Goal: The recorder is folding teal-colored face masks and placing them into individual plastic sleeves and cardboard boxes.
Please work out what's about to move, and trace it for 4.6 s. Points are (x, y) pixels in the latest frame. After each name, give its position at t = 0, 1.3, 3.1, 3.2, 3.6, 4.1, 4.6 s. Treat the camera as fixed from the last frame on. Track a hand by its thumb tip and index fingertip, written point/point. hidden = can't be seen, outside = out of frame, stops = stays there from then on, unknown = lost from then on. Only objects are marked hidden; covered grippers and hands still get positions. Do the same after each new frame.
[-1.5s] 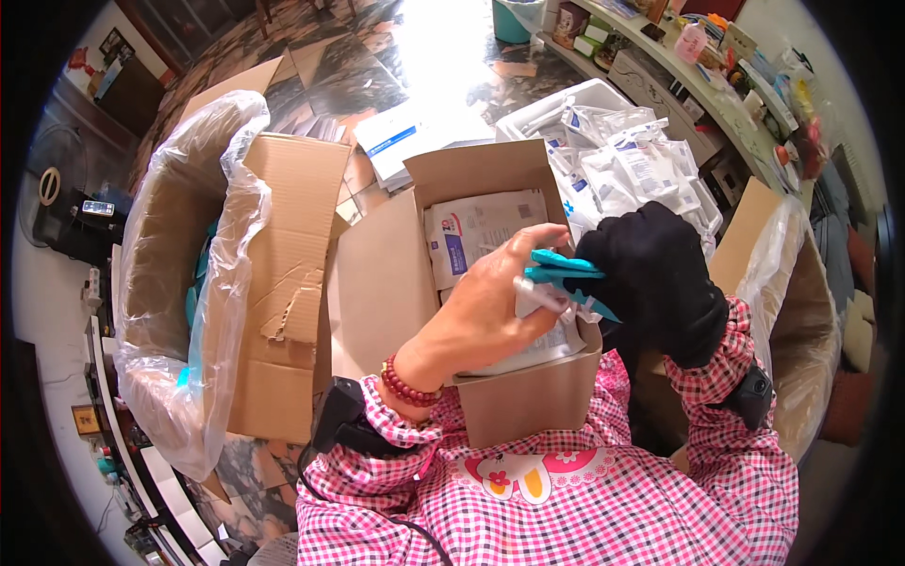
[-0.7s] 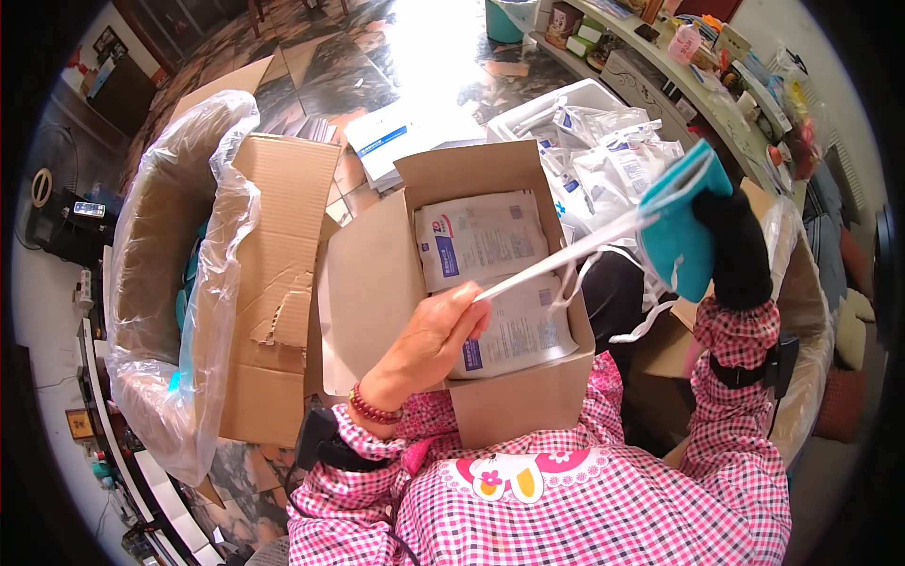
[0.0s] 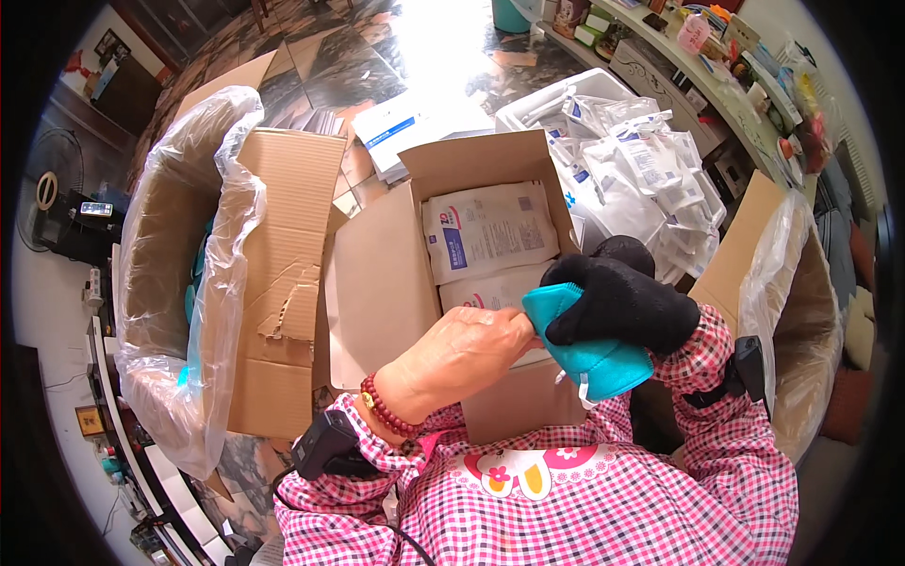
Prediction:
teal face mask with white straps: (591, 351) (648, 256) (609, 374) (595, 364) (625, 363) (782, 269) (639, 313)
left hand: (527, 340)/(523, 330) (590, 334)/(595, 248) (520, 338)/(528, 320) (533, 348)/(537, 342) (554, 393)/(555, 392) (328, 364)/(339, 374) (288, 327)/(302, 339)
right hand: (553, 332)/(545, 290) (674, 198)/(612, 181) (567, 376)/(550, 335) (569, 366)/(543, 307) (626, 312)/(599, 341) (768, 231)/(734, 224) (650, 266)/(635, 263)

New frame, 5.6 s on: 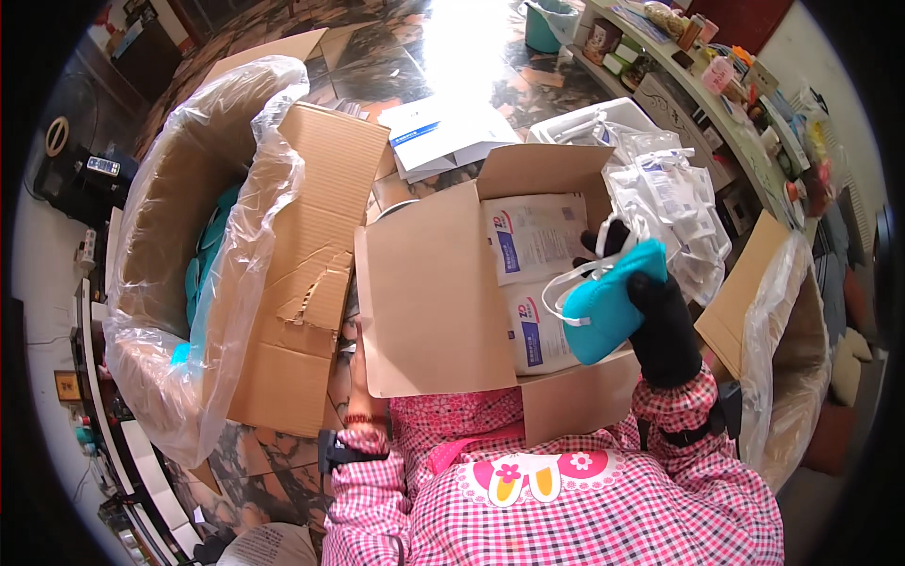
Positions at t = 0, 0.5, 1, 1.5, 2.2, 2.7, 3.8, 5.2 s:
teal face mask with white straps: (611, 304) (582, 327) (577, 330) (576, 324) (580, 330) (589, 314) (578, 347) (611, 309)
round black bin with white rim: (400, 215) (395, 217) (357, 291) (391, 278) stops
left hand: (370, 333)/(385, 322) (397, 314)/(391, 303) (379, 332)/(368, 320) (449, 370)/(392, 332) (502, 330)/(496, 302) (535, 315)/(515, 282) (565, 329)/(547, 319) (497, 373)/(510, 384)
right hand: (629, 279)/(620, 264) (602, 298)/(586, 290) (589, 304)/(578, 291) (593, 302)/(589, 280) (596, 301)/(582, 287) (622, 290)/(597, 257) (581, 328)/(581, 307) (616, 264)/(601, 261)

